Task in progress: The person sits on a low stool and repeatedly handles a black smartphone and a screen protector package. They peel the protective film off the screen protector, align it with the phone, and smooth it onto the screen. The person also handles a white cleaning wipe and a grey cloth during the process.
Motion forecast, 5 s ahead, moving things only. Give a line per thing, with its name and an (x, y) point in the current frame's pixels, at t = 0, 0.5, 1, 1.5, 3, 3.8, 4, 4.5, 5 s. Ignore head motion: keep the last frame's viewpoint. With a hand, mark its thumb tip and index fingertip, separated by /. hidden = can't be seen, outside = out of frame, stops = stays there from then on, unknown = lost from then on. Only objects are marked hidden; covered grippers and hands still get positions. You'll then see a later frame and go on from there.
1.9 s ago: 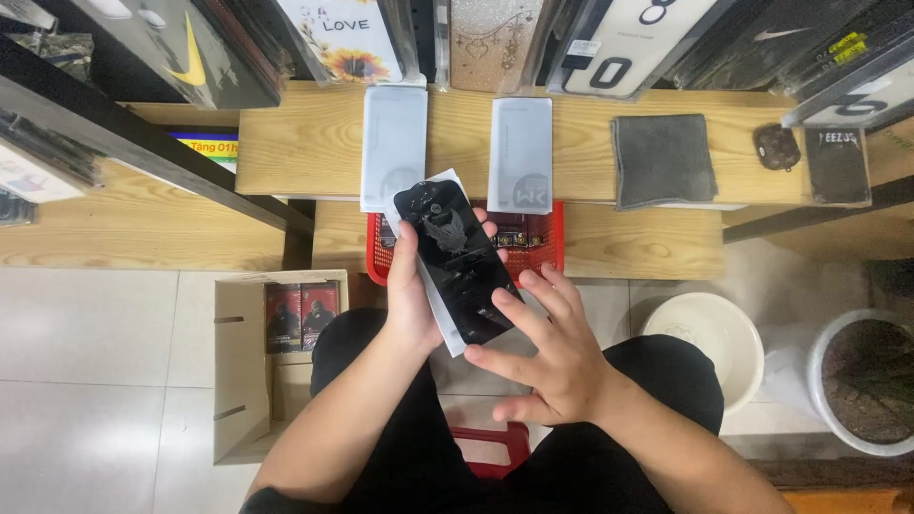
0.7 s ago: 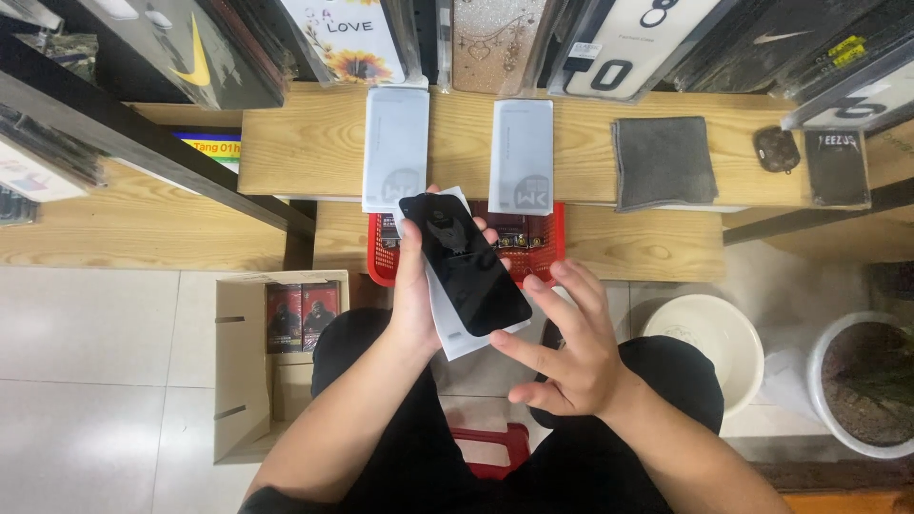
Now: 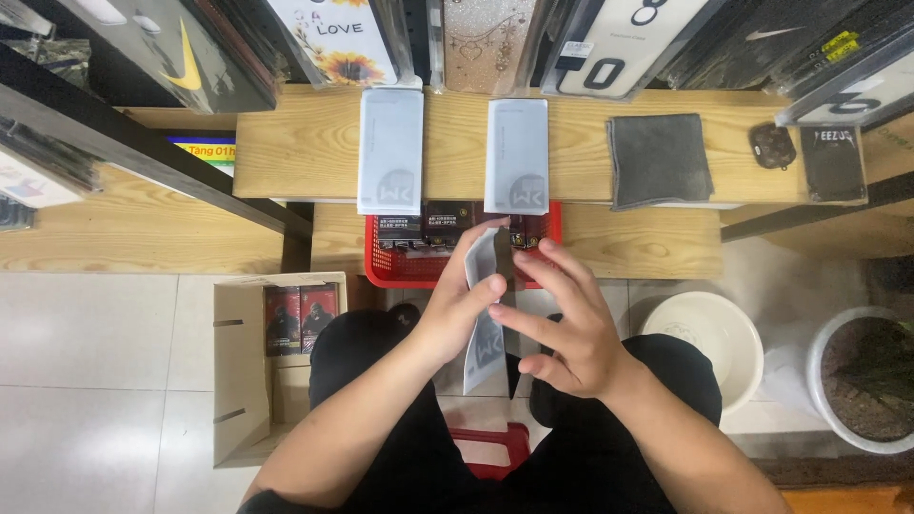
black glass screen protector: (507, 293) (522, 311) (518, 303) (557, 298) (590, 288) (597, 290) (598, 289) (590, 290) (631, 267)
white paper protector sleeve: (483, 314) (505, 293) (499, 282) (495, 296) (495, 296) (497, 300) (504, 293) (511, 287) (511, 301)
left hand: (496, 272)/(500, 212) (551, 339)/(534, 244) (549, 315)/(508, 220) (488, 263)/(507, 257) (515, 265)/(516, 249) (513, 270)/(507, 267) (517, 274)/(505, 274) (524, 287)/(527, 273) (513, 273)/(521, 275)
right hand: (521, 378)/(489, 312) (564, 322)/(543, 254) (556, 269)/(554, 240) (592, 248)/(528, 241) (663, 239)/(543, 248) (670, 273)/(563, 251) (663, 295)/(577, 247) (640, 282)/(570, 239) (710, 250)/(678, 190)

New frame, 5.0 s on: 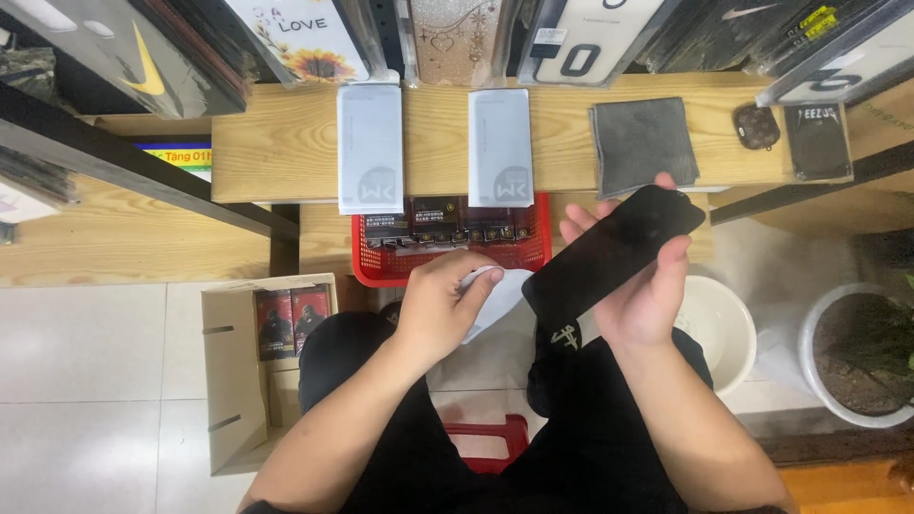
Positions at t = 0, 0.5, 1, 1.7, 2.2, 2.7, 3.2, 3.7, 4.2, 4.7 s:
black glass screen protector: (613, 257) (599, 249) (589, 245) (584, 248) (570, 256) (555, 252) hidden hidden hidden hidden
white paper protector sleeve: (494, 297) (490, 282) (489, 285) (490, 289) (492, 298) (510, 283) (486, 313) (501, 309) (497, 316) (482, 300)
left hand: (496, 268)/(503, 269) (502, 276)/(509, 276) (498, 280)/(507, 277) (501, 281)/(509, 279) (513, 289)/(519, 280) (511, 280)/(523, 273) (473, 248)/(500, 256) (511, 277)/(510, 260) (512, 280)/(510, 263) (474, 253)/(472, 241)
right hand: (689, 237)/(658, 176) (676, 220)/(654, 188) (659, 212)/(642, 202) (652, 212)/(642, 204) (614, 222)/(643, 205) (560, 249)/(596, 211) (502, 291)/(501, 251) (516, 285)/(524, 248) (520, 282)/(517, 258) (485, 325)/(473, 304)

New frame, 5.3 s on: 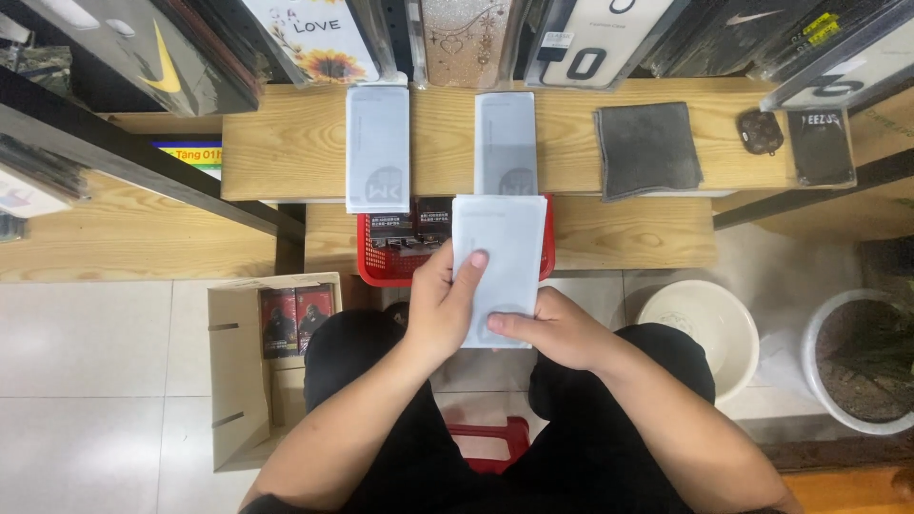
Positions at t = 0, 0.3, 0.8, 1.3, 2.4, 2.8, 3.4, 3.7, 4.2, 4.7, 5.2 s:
white paper protector sleeve: (497, 271) (526, 295) (527, 298) (490, 268) (564, 288) (506, 327) (485, 297) (495, 269) (382, 159) (375, 152) (376, 147)
left hand: (478, 249)/(494, 259) (512, 284)/(509, 290) (513, 280)/(511, 292) (475, 243)/(484, 262) (546, 373)/(540, 359) (506, 276)/(500, 310) (430, 223)/(460, 227) (464, 233)/(461, 216) (362, 154)/(360, 127) (404, 161)/(368, 138) (412, 171)/(375, 134)
right hand: (481, 321)/(471, 332) (550, 264)/(525, 282) (596, 233)/(572, 247) (485, 338)/(482, 353) (612, 223)/(605, 240) (523, 280)/(519, 288) (488, 306)/(478, 315) (497, 273)/(493, 292) (511, 245)/(506, 252) (485, 283)/(481, 275) (519, 208)/(534, 190)

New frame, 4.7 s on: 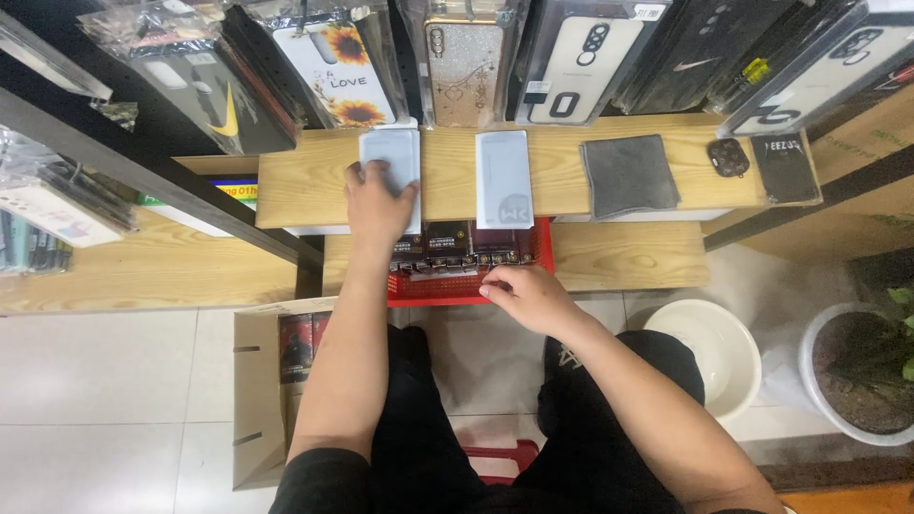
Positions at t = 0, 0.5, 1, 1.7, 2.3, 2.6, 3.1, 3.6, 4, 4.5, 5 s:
white paper protector sleeve: (504, 180) (504, 180) (503, 177) (505, 190) (495, 253) (491, 271) (489, 263) (506, 292) (521, 307) (528, 328) (531, 339)
black glass screen protector: hidden hidden hidden hidden hidden hidden (495, 189) (522, 224) (550, 242) (562, 238) (611, 224)
left hand: (415, 188)/(385, 170) (423, 195)/(391, 165) (422, 192)/(390, 162) (471, 187)/(446, 162) (464, 193)/(545, 210) (464, 208)/(548, 228) (453, 221)/(540, 242) (484, 241)/(550, 268) (520, 268)/(566, 285) (525, 298)/(580, 302) (530, 308)/(580, 314)
right hand: (488, 290)/(484, 285) (515, 224)/(529, 209) (497, 215)/(533, 178) (510, 217)/(509, 216) (491, 297)/(488, 315) (480, 313)/(496, 337) (479, 301)/(476, 307) (559, 225)/(543, 222) (559, 228)/(557, 230) (599, 206)/(549, 190) (694, 163)/(632, 149)

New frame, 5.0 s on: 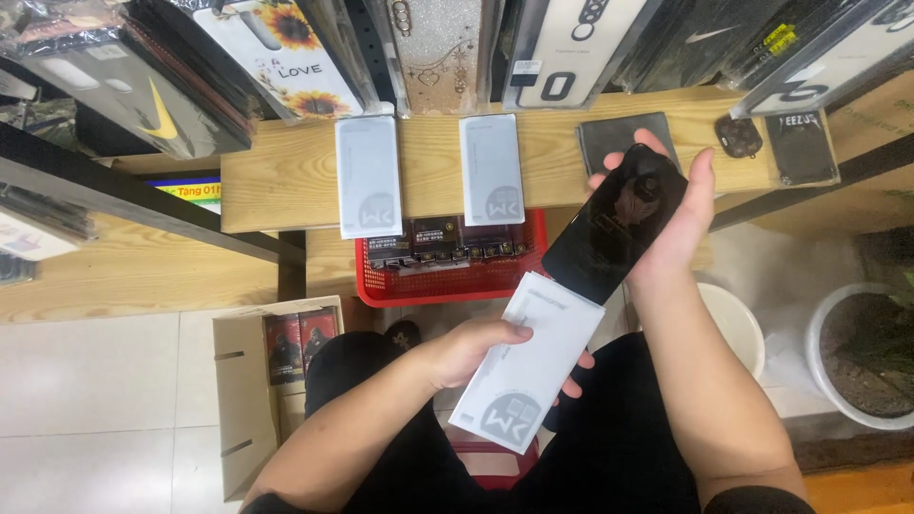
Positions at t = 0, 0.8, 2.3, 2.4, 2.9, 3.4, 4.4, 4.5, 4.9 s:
white paper protector sleeve: (527, 361) (513, 356) (432, 238) (423, 231) (423, 356) (410, 227) (399, 218) (400, 219) (428, 230)
black glass screen protector: (614, 224) (551, 267) (480, 299) (471, 294) (437, 270) (459, 287) (446, 276) (447, 277) (469, 295)
left hand: (525, 331)/(582, 330) (496, 264)/(577, 296) (425, 234)/(487, 227) (414, 225)/(484, 221) (377, 219)/(467, 219) (410, 213)/(492, 221) (393, 227)/(480, 236) (394, 227)/(476, 233) (425, 240)/(492, 227)
right hand: (712, 155)/(638, 137) (634, 177)/(555, 177) (498, 312)/(465, 252) (490, 329)/(453, 267) (470, 415)/(421, 350) (486, 369)/(441, 313) (466, 427)/(413, 368) (471, 427)/(417, 370) (487, 346)/(440, 291)

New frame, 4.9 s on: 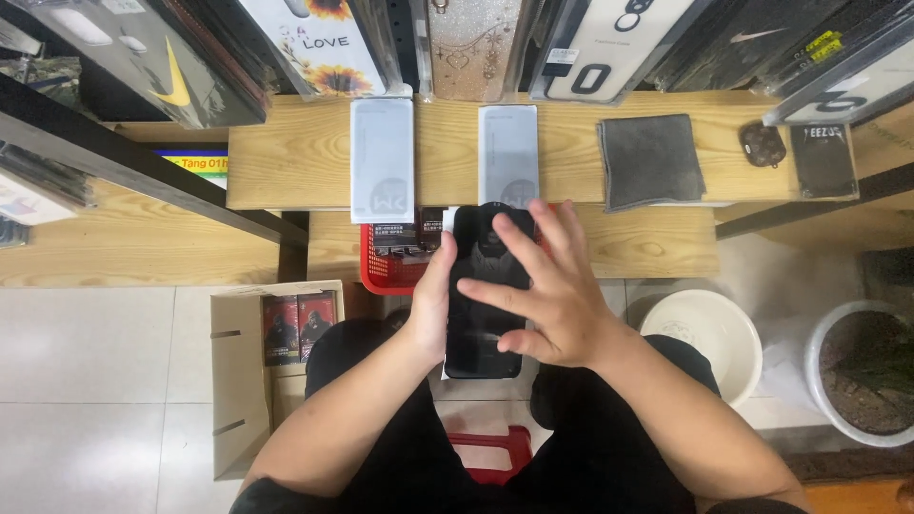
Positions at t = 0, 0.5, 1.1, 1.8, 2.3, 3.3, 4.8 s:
white paper protector sleeve: (448, 221) (472, 237) (427, 205) (487, 243) (486, 247) (447, 230) (465, 327)
black glass screen protector: (487, 291) (500, 305) (469, 269) (503, 309) (505, 307) (496, 291) (434, 251)
left hand: (446, 232)/(515, 222) (487, 232)/(541, 255) (421, 213)/(504, 230) (480, 246)/(523, 228) (481, 238)/(536, 233) (449, 232)/(523, 227) (368, 213)/(447, 192)
right hand: (505, 346)/(458, 285) (540, 292)/(522, 207) (466, 398)/(425, 340) (523, 314)/(491, 245) (523, 295)/(510, 216) (525, 278)/(527, 196) (544, 376)/(486, 295)

